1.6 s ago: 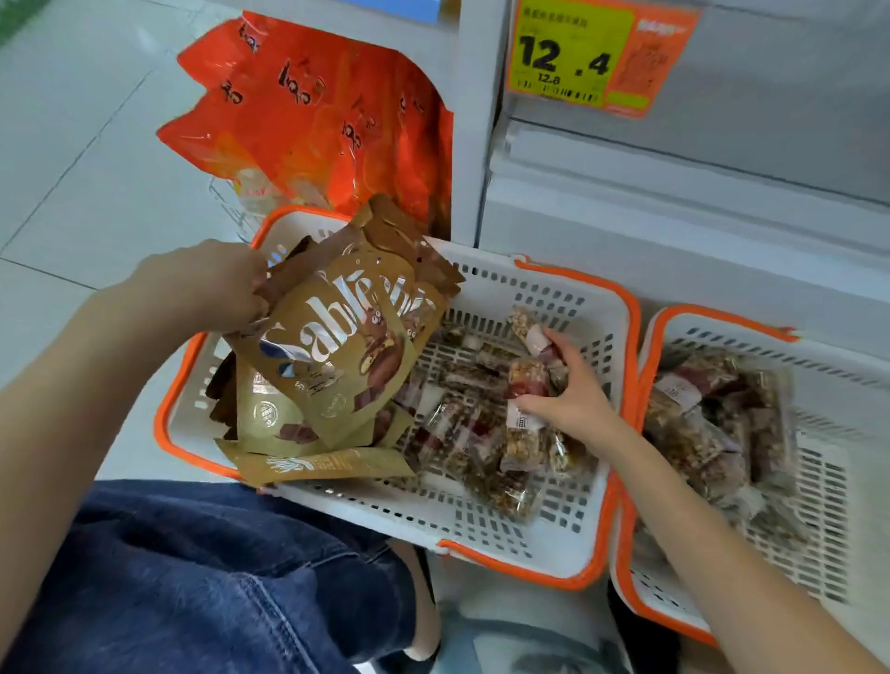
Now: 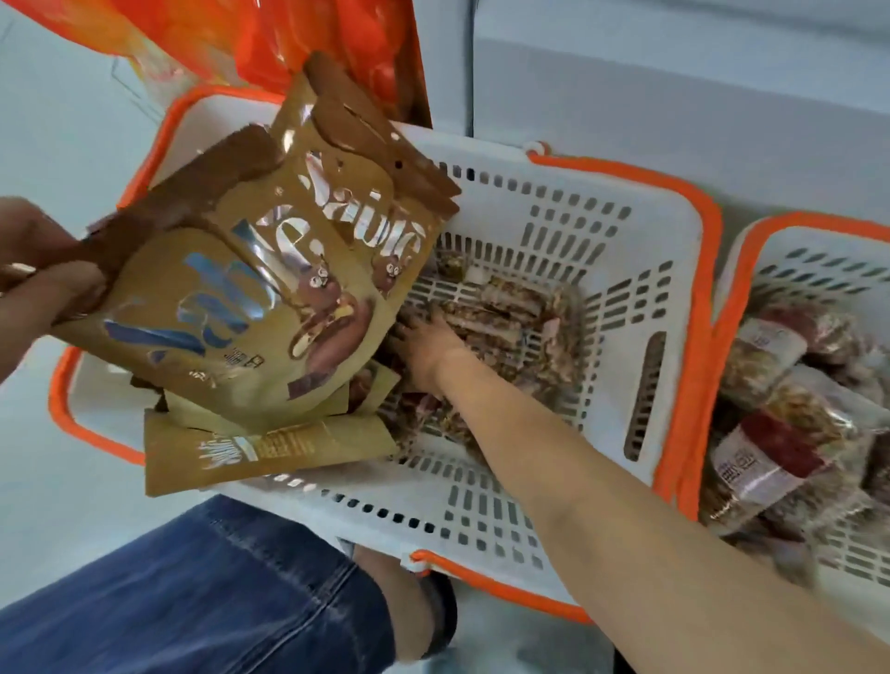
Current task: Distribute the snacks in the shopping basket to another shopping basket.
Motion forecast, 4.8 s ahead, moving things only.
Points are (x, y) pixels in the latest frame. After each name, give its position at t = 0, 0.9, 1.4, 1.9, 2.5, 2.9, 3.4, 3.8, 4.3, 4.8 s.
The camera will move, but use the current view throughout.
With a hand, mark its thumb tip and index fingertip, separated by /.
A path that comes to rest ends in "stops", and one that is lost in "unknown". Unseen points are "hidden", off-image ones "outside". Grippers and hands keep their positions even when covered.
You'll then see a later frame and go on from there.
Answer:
bunch of wrapped nut bars: (480, 368) (460, 410) (469, 411) (500, 406) (508, 383) (758, 358) outside outside hidden hidden
wrapped nut bar: hidden hidden hidden hidden (448, 396) (531, 386) (807, 401) (758, 459) stops
brown Sablé pouch: hidden hidden (345, 352) (513, 395) stops
brown Sablé pouch: (183, 385) (183, 385) (183, 385) (183, 385) (183, 385) (183, 385) (183, 385) (183, 385) (183, 385) (353, 338)
right hand: (399, 381)/(377, 330) (474, 409)/(442, 382) (495, 404)/(468, 382) (530, 427)/(503, 379) (522, 415)/(529, 384) (723, 432)/(739, 337) outside outside/(853, 363) (557, 312)/(543, 276) (476, 265)/(491, 254)

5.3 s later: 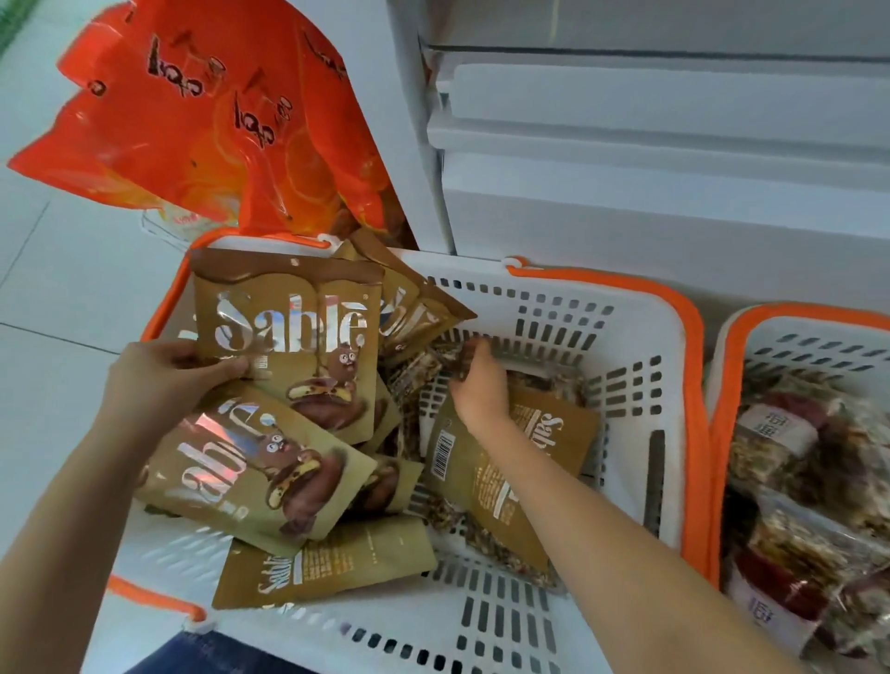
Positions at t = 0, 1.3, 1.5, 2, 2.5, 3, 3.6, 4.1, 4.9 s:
bunch of wrapped nut bars: (431, 368) (412, 422) (424, 406) (427, 408) (442, 399) (603, 561) outside outside hidden
brown Sablé pouch: (515, 466) (515, 466) (515, 466) (515, 466) (515, 466) (515, 466) (515, 466) (508, 458) (451, 438)
brown Sablé pouch: (289, 345) (289, 337) (277, 329) (261, 330) (280, 330) (346, 323) stops
brown Sablé pouch: (250, 470) (246, 461) (236, 455) (235, 459) (291, 471) stops
left hand: (260, 361)/(230, 372) (253, 358)/(239, 349) (238, 354)/(227, 341) (224, 357)/(210, 345) (219, 375)/(212, 375) (533, 575)/(630, 464) (728, 601)/(764, 590) (574, 550)/(519, 469) (473, 550)/(473, 561)
right hand: (452, 376)/(465, 347) (401, 435)/(392, 379) (439, 452)/(428, 391) (457, 426)/(445, 409) (472, 443)/(463, 402) outside/(616, 533) outside (833, 546)/(844, 471) (457, 462)/(449, 447)

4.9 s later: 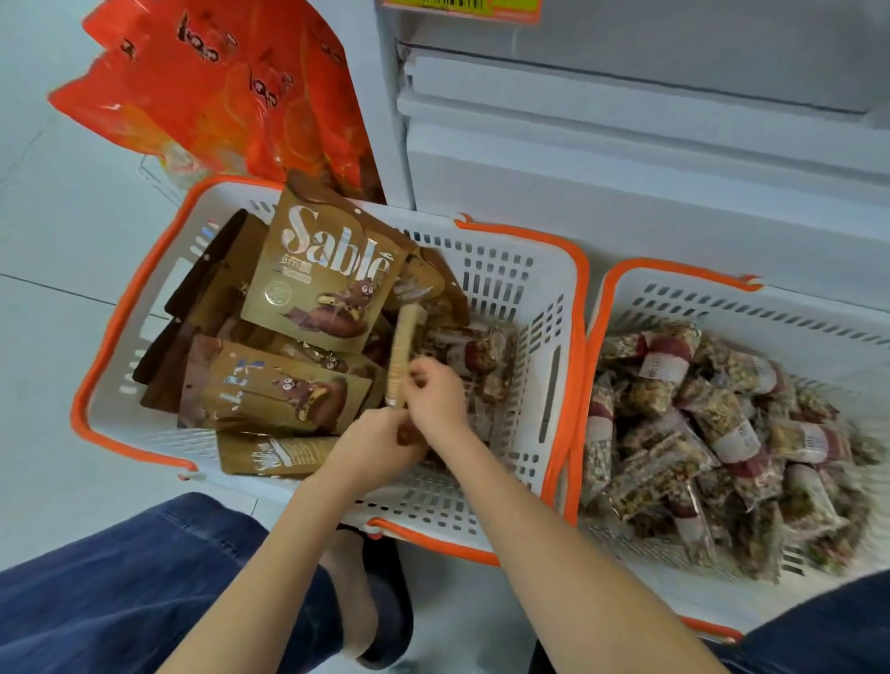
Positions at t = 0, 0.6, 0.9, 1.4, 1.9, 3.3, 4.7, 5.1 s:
bunch of wrapped nut bars: (473, 352) (454, 347) (459, 350) (452, 357) (451, 350) (781, 438) (879, 506) hidden
wrapped nut bar: hidden (455, 464) (455, 464) (459, 426) (436, 401) (728, 478) hidden hidden
wrapped nut bar: hidden (473, 433) (473, 433) (473, 433) (473, 433) (473, 433) (850, 426) (738, 417)
left hand: (417, 442)/(416, 447) (427, 444)/(428, 386) (453, 458)/(443, 394) (464, 448)/(443, 421) (470, 431)/(443, 412) (713, 483)/(708, 411) (824, 397)/(770, 391) (621, 455)/(574, 367)
right hand: (409, 376)/(404, 368) (454, 355)/(453, 325) (476, 370)/(472, 321) (472, 376)/(472, 349) (465, 369)/(469, 351) (732, 452)/(817, 409) (822, 436)/(835, 395) (614, 457)/(618, 397)

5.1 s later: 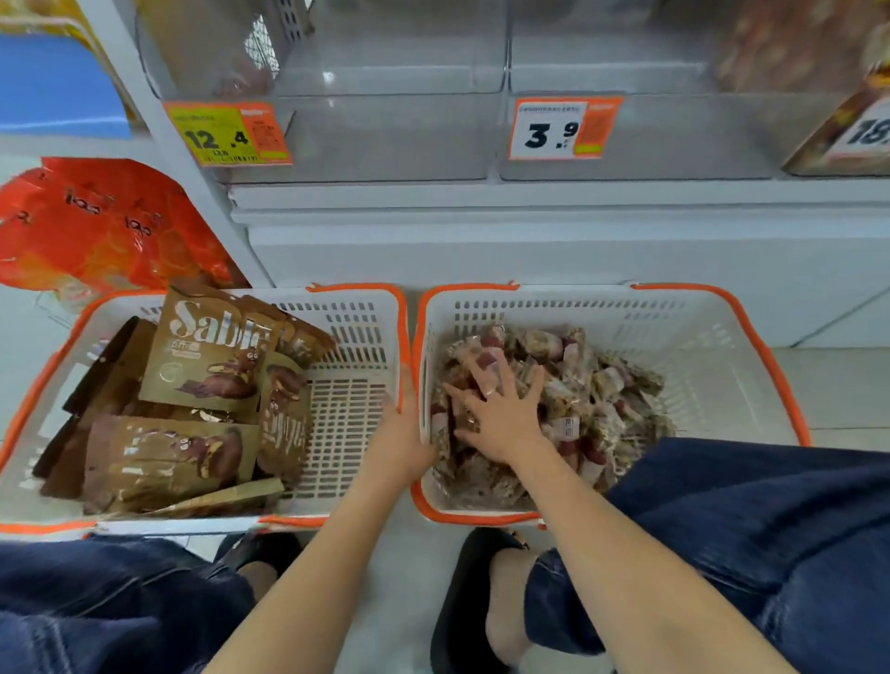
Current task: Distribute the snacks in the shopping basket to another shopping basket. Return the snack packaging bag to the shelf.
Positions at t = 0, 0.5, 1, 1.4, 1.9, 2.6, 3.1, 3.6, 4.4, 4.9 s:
white basket with orange rim: (209, 410) (222, 404) (250, 411) (271, 411) (323, 410) stops
wrapped nut bar: (489, 359) (528, 356) (528, 356) (528, 356) (528, 356) (528, 356) (528, 356) hidden hidden hidden
brown Sablé pouch: (172, 463) (172, 463) (172, 463) (172, 463) (258, 456) (306, 425) (331, 412) (264, 340) (377, 134) (434, 61)
brown Sablé pouch: hidden hidden hidden hidden hidden (218, 459) (237, 451) (62, 321) (184, 89) (240, 13)
left hand: (447, 417)/(400, 363) (431, 428)/(400, 358) (472, 431)/(443, 363) (452, 438)/(458, 405) (207, 463)/(168, 438) (177, 457)/(170, 429) (195, 441)/(196, 443) (22, 253)/(28, 254) outside (250, 31)/(274, 36)
right hand: (453, 425)/(446, 381) (550, 418)/(562, 390) (492, 388)/(493, 365) (442, 386)/(442, 352) (411, 476)/(404, 440) (321, 379)/(319, 380) (344, 376)/(339, 379) (282, 267)/(258, 259) (458, 16)/(434, 9) (524, 1)/outside

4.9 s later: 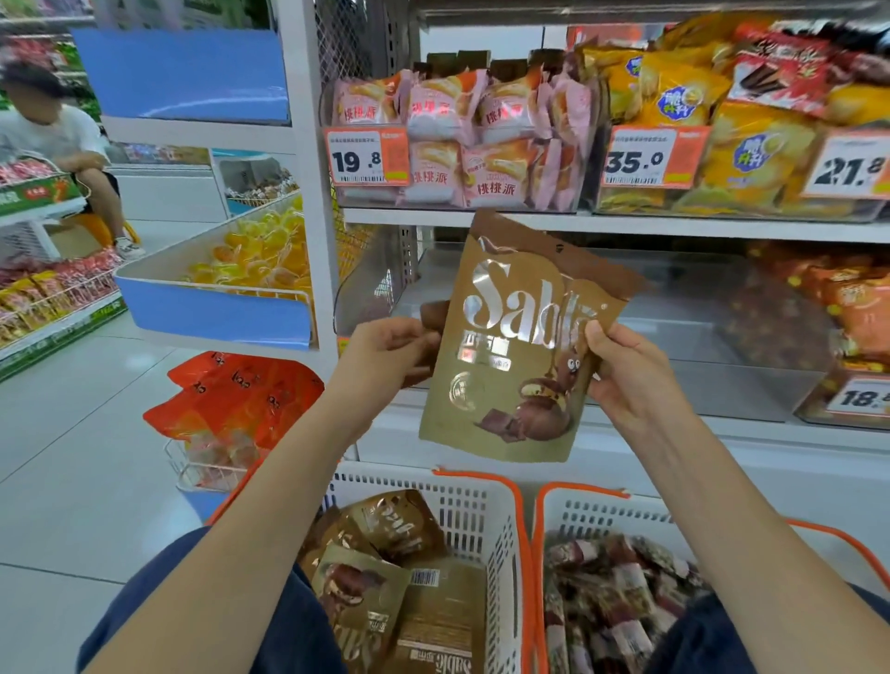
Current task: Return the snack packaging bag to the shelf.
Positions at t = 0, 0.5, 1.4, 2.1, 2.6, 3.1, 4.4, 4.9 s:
brown Sablé pouch: (521, 341) (520, 375) (641, 439) (630, 418) (571, 410) (600, 410) (616, 310) (600, 294)
brown Sablé pouch: (434, 333) (445, 345) (638, 416) (631, 391) (573, 396) (602, 398) (618, 301) (602, 288)
left hand: (434, 338)/(450, 346) (433, 299)/(469, 322) (538, 380)/(548, 342) (558, 334)/(567, 321) (510, 339)/(520, 326) (534, 352)/(531, 350) (582, 270)/(566, 274) (565, 256)/(555, 251)
right hand: (580, 325)/(572, 323) (578, 348)/(570, 344) (721, 388)/(729, 372) (706, 321)/(711, 316) (644, 347)/(634, 343) (670, 370)/(667, 375) (666, 285)/(670, 294) (642, 280)/(637, 285)

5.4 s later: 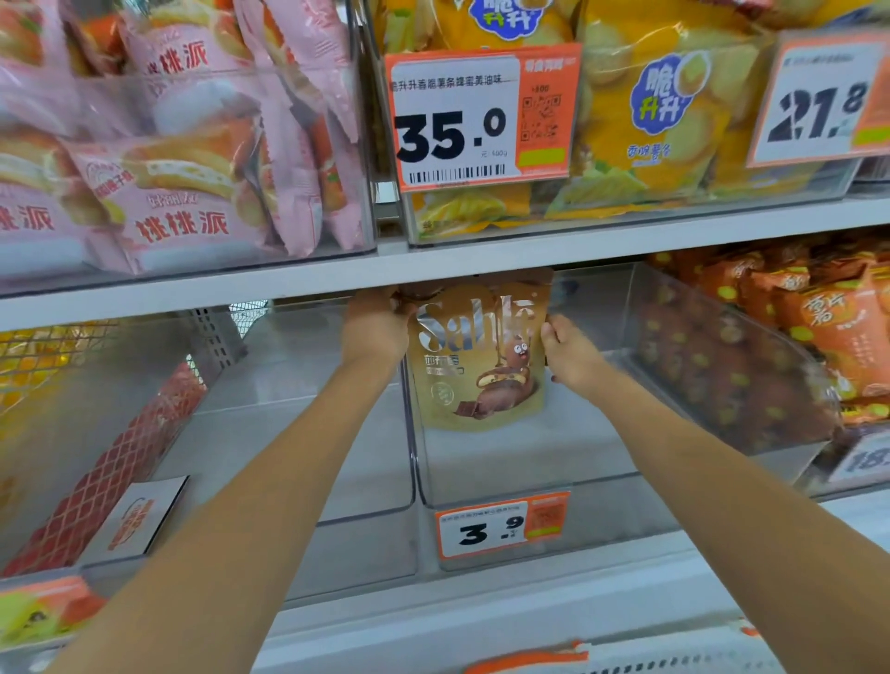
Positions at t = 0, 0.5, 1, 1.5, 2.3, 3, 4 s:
brown Sablé pouch: (477, 341) (479, 343) (474, 362) stops
left hand: (410, 298)/(401, 292) (420, 318)/(402, 306) (209, 601)/(194, 618) outside outside outside unknown
right hand: (544, 322)/(534, 328) (535, 340)/(534, 337) (427, 513)/(436, 500) outside outside outside outside

